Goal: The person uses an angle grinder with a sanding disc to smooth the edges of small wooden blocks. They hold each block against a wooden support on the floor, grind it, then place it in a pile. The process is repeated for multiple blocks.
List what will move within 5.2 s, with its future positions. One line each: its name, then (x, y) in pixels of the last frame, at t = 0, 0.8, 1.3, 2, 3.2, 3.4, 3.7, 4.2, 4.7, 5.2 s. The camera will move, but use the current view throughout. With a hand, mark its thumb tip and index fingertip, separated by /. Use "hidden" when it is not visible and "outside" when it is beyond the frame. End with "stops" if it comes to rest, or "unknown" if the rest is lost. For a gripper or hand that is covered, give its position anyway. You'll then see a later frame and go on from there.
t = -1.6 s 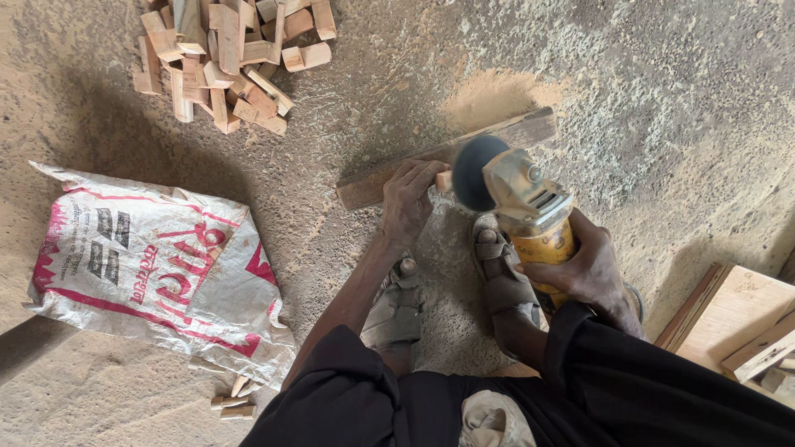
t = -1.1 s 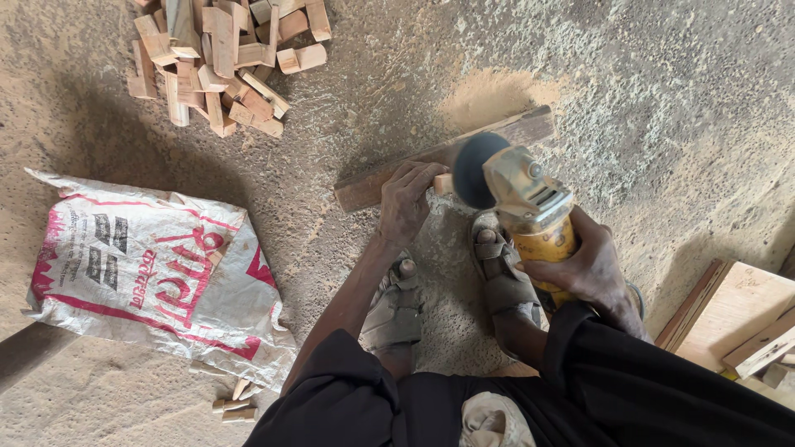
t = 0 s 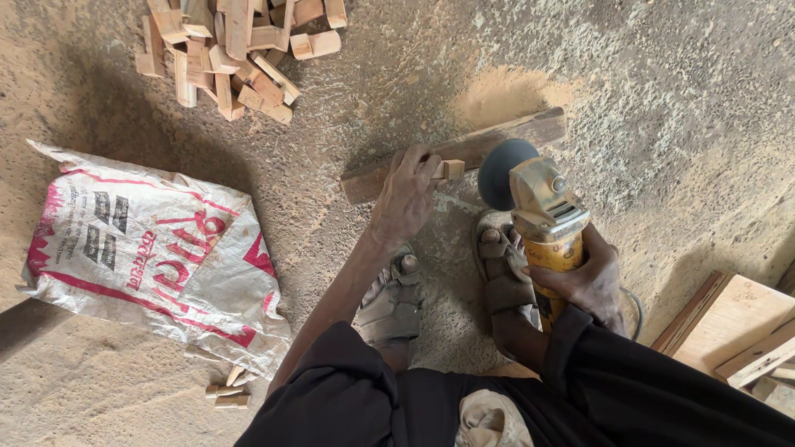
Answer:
yellow angle grinder: (548, 223) (525, 218) (519, 218) (517, 218) (521, 219) (518, 215) (543, 219) (520, 221) (507, 222) (502, 219)
small wooden block: (447, 170) (445, 168) (443, 167) (439, 168) (443, 168) (441, 168) (451, 165) (439, 171) (430, 175) (428, 175)
left hand: (426, 178)/(437, 156) (421, 184)/(432, 153) (425, 178)/(432, 153) (426, 175)/(435, 153) (426, 178)/(435, 153) (427, 171)/(435, 152) (421, 186)/(434, 157) (423, 179)/(431, 154) (423, 179)/(423, 138) (424, 179)/(422, 138)
right hand: (526, 270)/(549, 228) (508, 262)/(534, 219) (505, 261)/(532, 213) (505, 259)/(529, 214) (505, 262)/(533, 214) (506, 255)/(532, 210) (522, 264)/(549, 226) (505, 266)/(533, 219) (501, 266)/(526, 214) (496, 265)/(521, 211)

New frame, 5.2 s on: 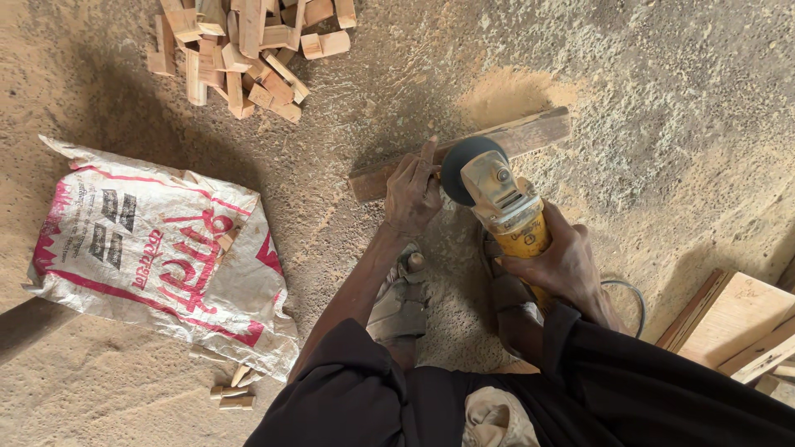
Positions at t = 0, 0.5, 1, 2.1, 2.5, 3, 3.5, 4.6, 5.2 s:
yellow angle grinder: (511, 215) (509, 211) (516, 209) (528, 217) (529, 215) (525, 210) (563, 215) (549, 219) (557, 210)
small wooden block: (436, 173) (435, 172) (438, 173) (449, 168) (449, 168) (446, 170) (456, 163) (468, 165) (471, 163)
left hand: (431, 177)/(431, 136) (434, 177)/(427, 134) (430, 176)/(428, 133) (431, 175)/(433, 134) (433, 175)/(435, 136) (434, 175)/(437, 136) (442, 177)/(438, 143) (445, 176)/(453, 149) (446, 176)/(455, 154)
right hand: (505, 261)/(529, 207) (501, 257)/(526, 204) (509, 253)/(535, 201) (516, 258)/(542, 216) (516, 256)/(542, 212) (514, 252)/(538, 207) (537, 258)/(565, 226) (530, 260)/(560, 219) (534, 255)/(562, 216)

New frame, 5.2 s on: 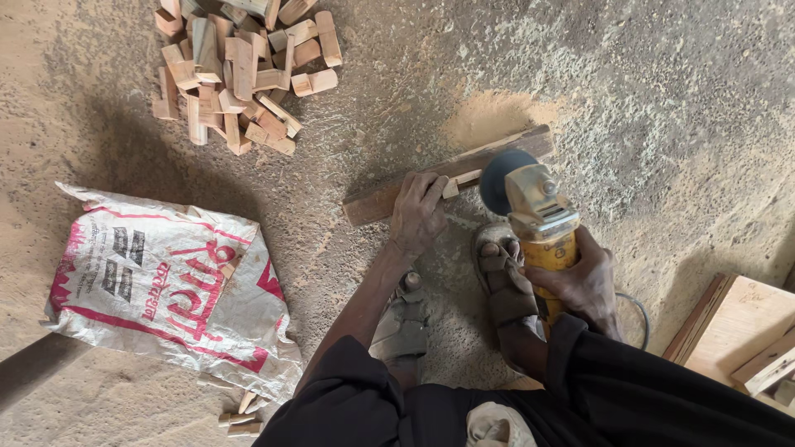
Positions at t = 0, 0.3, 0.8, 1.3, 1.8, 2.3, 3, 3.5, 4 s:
left hand: (434, 197)/(442, 176) (436, 197)/(444, 176) (438, 196)/(445, 175) (461, 199)/(454, 168) (451, 191)/(454, 170) (451, 191)/(453, 170) (458, 188)/(453, 169) (460, 189)/(461, 170) (464, 190)/(467, 165)

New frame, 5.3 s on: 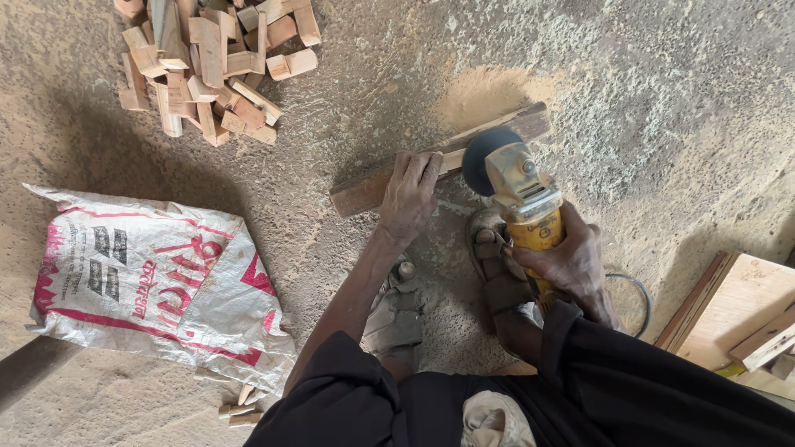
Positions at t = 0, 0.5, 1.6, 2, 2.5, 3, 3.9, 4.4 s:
yellow angle grinder: (528, 207) (519, 206) (530, 204) (546, 208) (556, 216) (525, 221) (541, 208) (559, 215)
left hand: (426, 181)/(438, 150) (424, 184)/(440, 151) (424, 184)/(438, 149) (430, 176)/(432, 147) (419, 162)/(452, 152) (425, 175)/(430, 155) (423, 176)/(433, 150) (447, 171)/(450, 150)
right hand: (512, 252)/(536, 204) (509, 250)/(536, 199) (517, 244)/(542, 204) (526, 250)/(555, 216) (529, 258)/(559, 225) (514, 263)/(538, 219) (522, 255)/(549, 213) (537, 262)/(559, 223)

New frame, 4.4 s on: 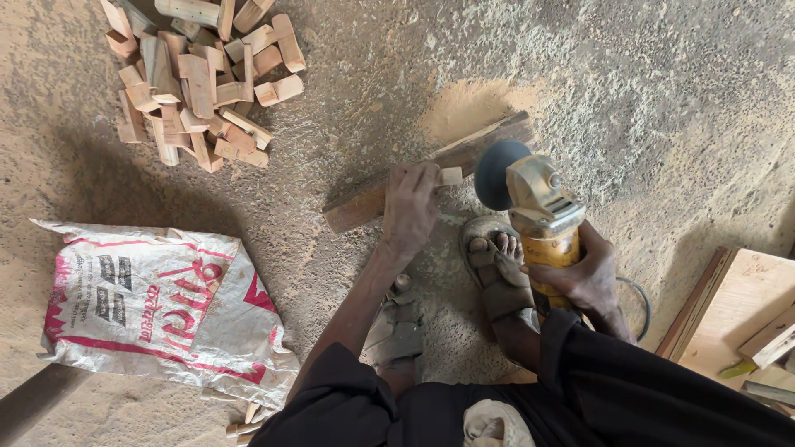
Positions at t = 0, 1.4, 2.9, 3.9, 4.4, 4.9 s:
yellow angle grinder: (545, 221) (541, 228) (527, 233) (558, 257) (585, 255) (572, 207)
small wooden block: (448, 176) (443, 185) (441, 185) (263, 135) hidden hidden
left hand: (434, 183)/(435, 163) (443, 187)/(446, 169) (432, 183)/(434, 174) (286, 146)/(275, 132) (424, 216)/(421, 220) (546, 316)/(535, 233)
right hand: (527, 269)/(547, 229) (525, 279)/(537, 227) (515, 275)/(537, 234) (535, 289)/(570, 257) (552, 296)/(588, 265) (553, 234)/(569, 204)

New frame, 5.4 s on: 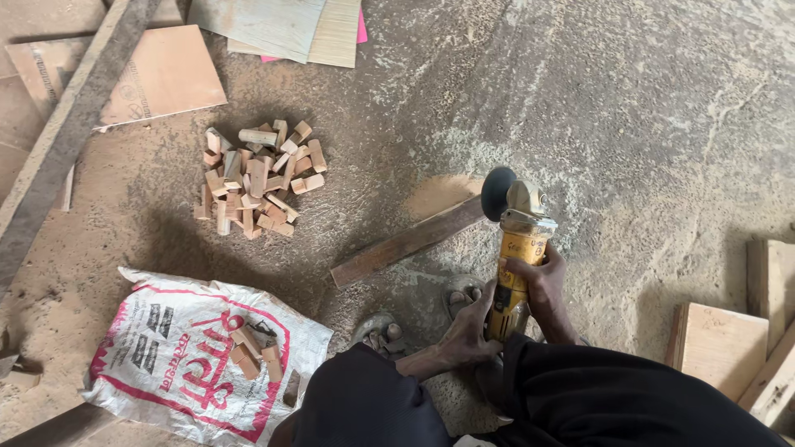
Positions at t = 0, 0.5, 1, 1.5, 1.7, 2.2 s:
yellow angle grinder: (519, 251) (536, 253) (541, 261) (545, 265) (549, 271) (559, 273)
left hand: (508, 340)/(492, 271) (524, 332)/(527, 299) (546, 336)/(521, 304) (533, 336)/(512, 304) (527, 335)/(508, 304) (488, 329)/(479, 302)
right hand: (507, 262)/(516, 248) (536, 264)/(529, 248) (538, 265)/(531, 260) (548, 267)/(524, 268) (557, 269)/(529, 266) (567, 276)/(538, 266)

